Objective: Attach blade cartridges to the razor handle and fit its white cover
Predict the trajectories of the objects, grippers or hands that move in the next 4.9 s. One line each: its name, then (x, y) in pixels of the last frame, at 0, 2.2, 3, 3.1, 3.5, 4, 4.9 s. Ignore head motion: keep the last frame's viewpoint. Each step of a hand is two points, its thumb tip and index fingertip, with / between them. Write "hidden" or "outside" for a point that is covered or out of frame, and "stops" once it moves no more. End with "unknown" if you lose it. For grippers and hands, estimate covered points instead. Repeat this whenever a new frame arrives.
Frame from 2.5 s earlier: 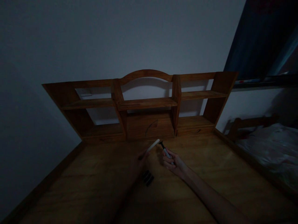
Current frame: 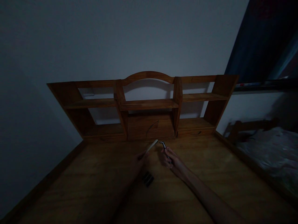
left hand: (148, 153)/(149, 151) (150, 154)/(153, 154) stops
right hand: (166, 150)/(163, 152) (166, 150)/(163, 154) (170, 147)/(166, 157) (169, 147)/(166, 159) (171, 148)/(169, 159) stops

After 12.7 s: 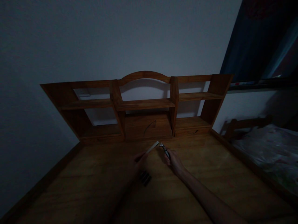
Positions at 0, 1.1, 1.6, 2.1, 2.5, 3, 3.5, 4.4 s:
right hand: (167, 148)/(167, 160) (167, 148)/(168, 160) (167, 148)/(168, 161) (166, 149)/(166, 159) (168, 148)/(167, 157) (170, 148)/(171, 153) stops

